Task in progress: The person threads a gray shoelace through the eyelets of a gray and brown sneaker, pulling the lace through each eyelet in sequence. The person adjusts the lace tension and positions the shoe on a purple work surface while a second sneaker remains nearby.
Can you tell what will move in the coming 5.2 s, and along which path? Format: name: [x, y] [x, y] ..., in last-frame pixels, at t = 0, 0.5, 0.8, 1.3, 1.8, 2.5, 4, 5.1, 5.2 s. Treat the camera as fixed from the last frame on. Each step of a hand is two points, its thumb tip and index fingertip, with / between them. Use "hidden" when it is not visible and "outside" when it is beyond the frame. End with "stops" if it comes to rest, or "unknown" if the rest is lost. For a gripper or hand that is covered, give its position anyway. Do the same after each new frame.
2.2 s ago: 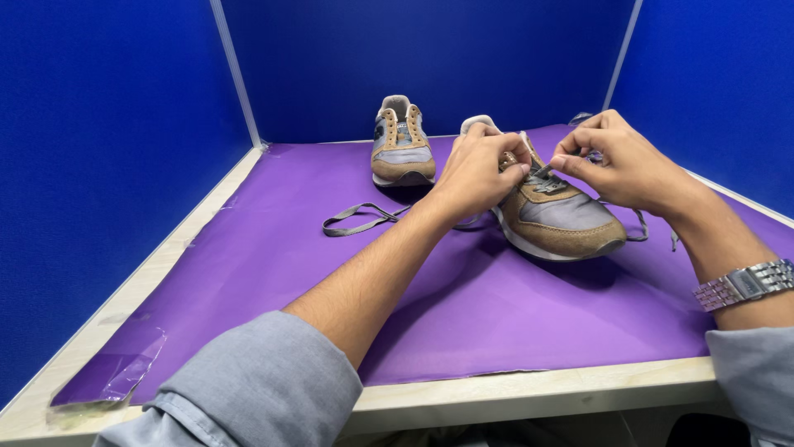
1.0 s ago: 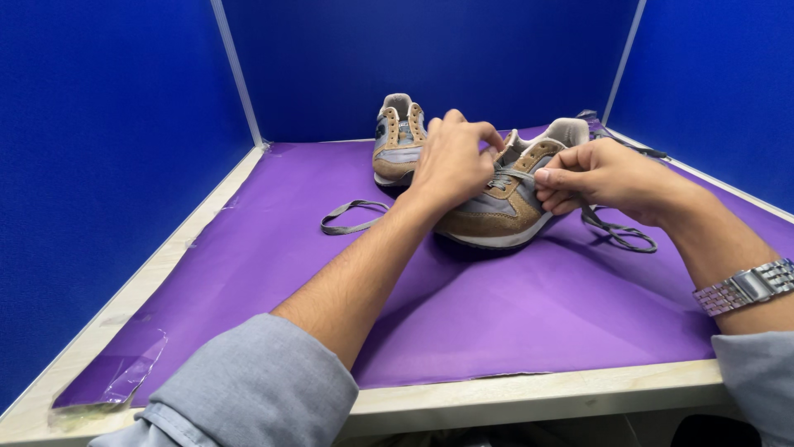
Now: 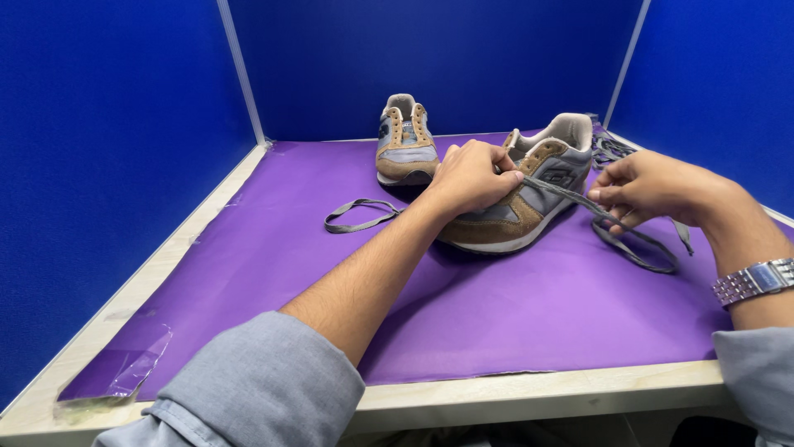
gray shoelace: [583, 201] [592, 216] [591, 217] [574, 208] [570, 214] [571, 234] [566, 226] [567, 219] [568, 219]
right hand: [592, 193]/[595, 207] [655, 212]/[663, 213] [651, 226]/[650, 225] [594, 198]/[607, 190] [566, 142]/[556, 157] [542, 175]/[545, 204] [531, 185]/[532, 163] [518, 163]/[524, 181] [524, 152]/[524, 166]

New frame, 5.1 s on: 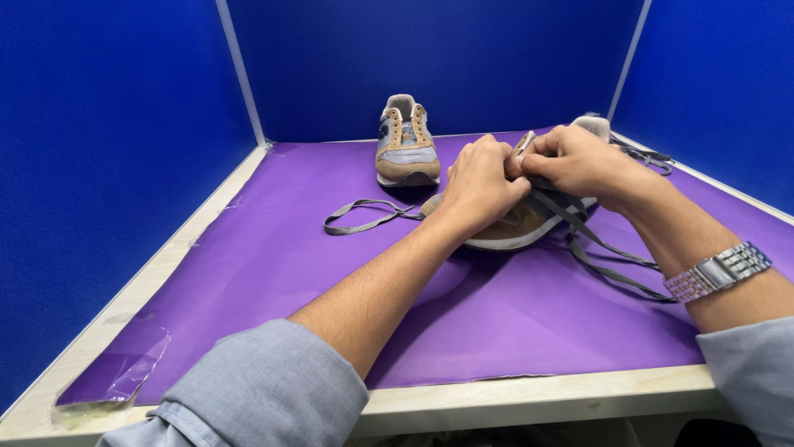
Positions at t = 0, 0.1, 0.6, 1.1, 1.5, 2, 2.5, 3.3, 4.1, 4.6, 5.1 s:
gray and brown sneaker: [524, 204] [523, 203] [531, 197] [532, 195] stops
gray shoelace: [568, 220] [569, 219] [573, 212] [575, 206] [559, 201] [557, 202] [558, 204] [561, 185] stops
left hand: [520, 183]/[506, 178] [521, 180]/[510, 179] [520, 183]/[516, 176] [521, 182]/[513, 180] [524, 185]/[513, 182] [525, 184]/[516, 176] [525, 185]/[516, 177] [529, 183]/[518, 173] stops
right hand: [518, 163]/[524, 181] [525, 153]/[524, 167] [586, 99]/[575, 111] [646, 90]/[634, 101] [717, 98]/[705, 106] [603, 132]/[600, 121] [601, 136]/[595, 143] [645, 135]/[657, 126] [562, 119]/[569, 150] [562, 125]/[577, 144] [563, 127]/[564, 123]

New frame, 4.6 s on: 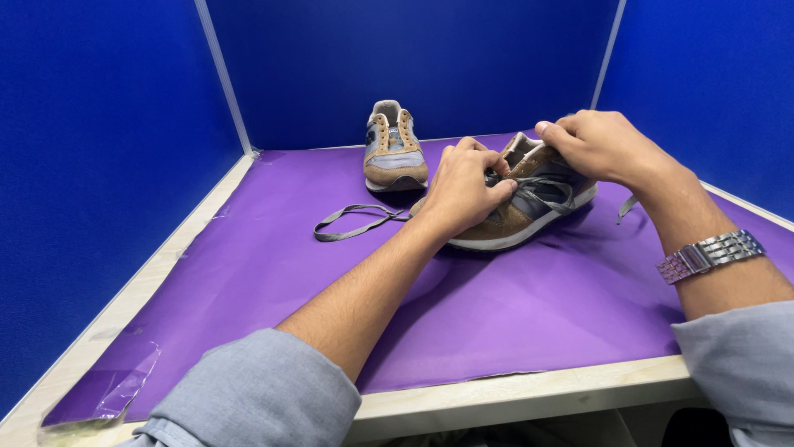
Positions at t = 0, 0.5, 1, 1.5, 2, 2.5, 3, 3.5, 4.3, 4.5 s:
gray shoelace: [543, 191] [543, 185] [550, 130] [614, 105] [635, 115] [639, 119] [645, 121] [649, 124] [653, 145] [606, 159]
left hand: [513, 188]/[505, 174] [515, 188]/[507, 174] [512, 188]/[506, 174] [512, 188]/[504, 176] [513, 186]/[504, 175] [510, 183]/[502, 179] [510, 182]/[502, 179] [514, 183]/[511, 173] [519, 196]/[485, 149] [520, 195]/[484, 144]
right hand: [542, 128]/[559, 146] [543, 130]/[545, 126] [571, 96]/[572, 103] [654, 69]/[652, 85] [705, 83]/[698, 92] [717, 84]/[716, 92] [732, 90]/[727, 97] [734, 101]/[731, 107] [693, 132]/[698, 134] [634, 126]/[640, 120]

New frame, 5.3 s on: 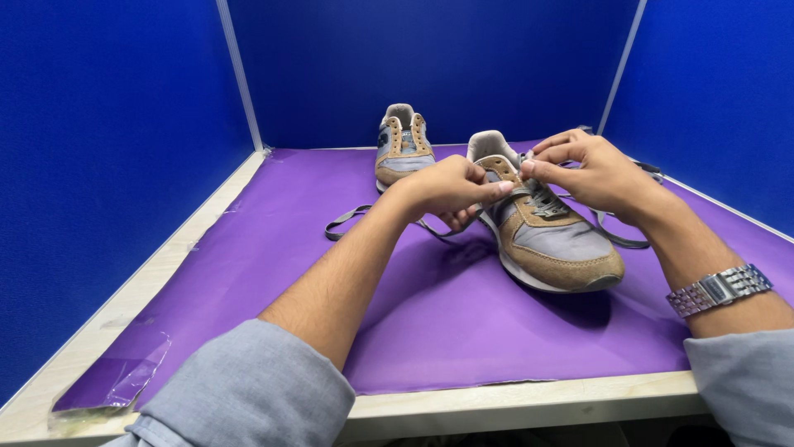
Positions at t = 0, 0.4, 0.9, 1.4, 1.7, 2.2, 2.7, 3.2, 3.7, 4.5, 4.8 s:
gray shoelace: [527, 195] [500, 206] [474, 241] [471, 246] [479, 252] [479, 248] [480, 247] [482, 244] [483, 246] [483, 231] [483, 229]
left hand: [514, 189]/[483, 211] [506, 206]/[498, 209] [391, 194]/[373, 200] [418, 213]/[411, 209] [483, 189]/[484, 181] [505, 193]/[512, 186] [513, 198]/[515, 189] [515, 200]/[505, 170] [513, 206]/[505, 164] [511, 195]/[500, 168] [513, 209]/[503, 171]
right hand: [527, 172]/[524, 175] [520, 191]/[525, 202] [522, 198]/[528, 212] [526, 178]/[525, 210] [524, 192]/[532, 212] [525, 191]/[536, 210] [523, 191]/[533, 208] [526, 193]/[536, 206] [524, 194]/[534, 207] [520, 192]/[527, 203] [520, 197]/[526, 204]

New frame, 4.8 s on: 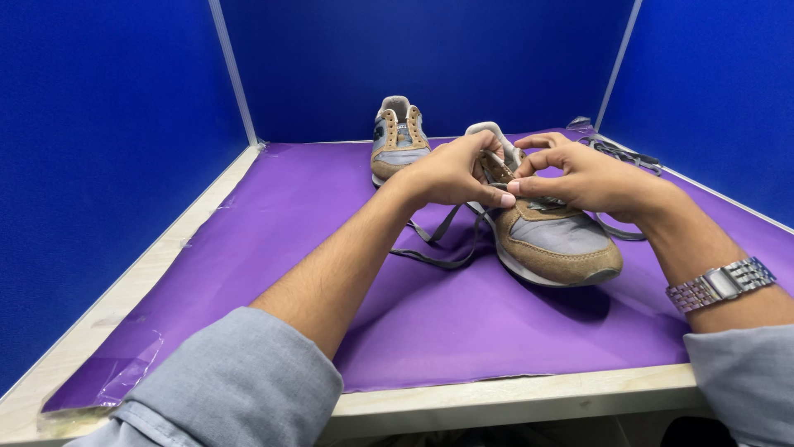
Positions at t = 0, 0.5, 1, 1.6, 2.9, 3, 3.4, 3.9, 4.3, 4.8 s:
gray shoelace: [479, 223] [507, 192] [532, 177] [528, 193] [532, 185] [536, 184] [545, 182] [534, 187] [543, 175] [550, 172]
right hand: [516, 190]/[522, 198] [522, 181]/[530, 196] [576, 139]/[573, 148] [525, 187]/[509, 171] [535, 169]/[539, 172] [554, 151]/[558, 152] [588, 150]/[595, 145] [534, 170]/[533, 169] [574, 145]/[573, 150] [608, 133]/[602, 152]

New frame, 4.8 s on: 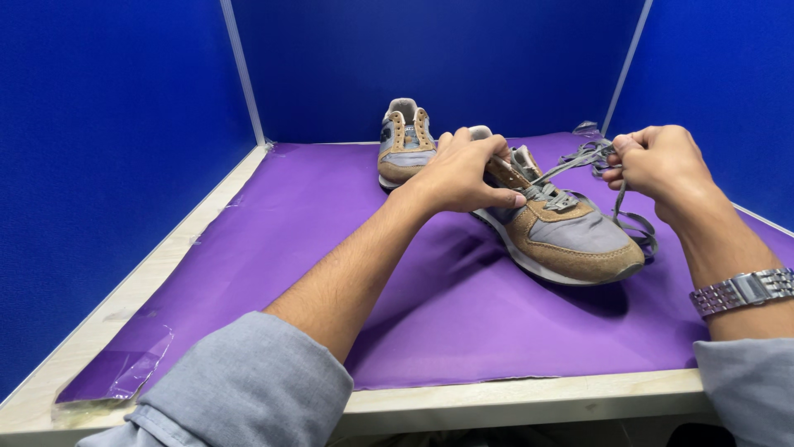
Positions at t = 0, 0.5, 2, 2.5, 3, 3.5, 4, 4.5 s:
gray shoelace: [558, 174] [545, 193] stops
left hand: [519, 207]/[500, 163] [520, 203]/[502, 161] [517, 184]/[499, 161] [525, 192]/[502, 159] [518, 179]/[499, 157] [513, 145]/[497, 166] [524, 171]/[514, 180] [510, 152]/[507, 164]
right hand: [618, 135]/[611, 154] [540, 186]/[530, 181] [560, 155]/[559, 165] [564, 150]/[562, 168] [561, 154]/[552, 148] [558, 168]/[554, 177] [562, 170]/[558, 178] [565, 170]/[562, 176]

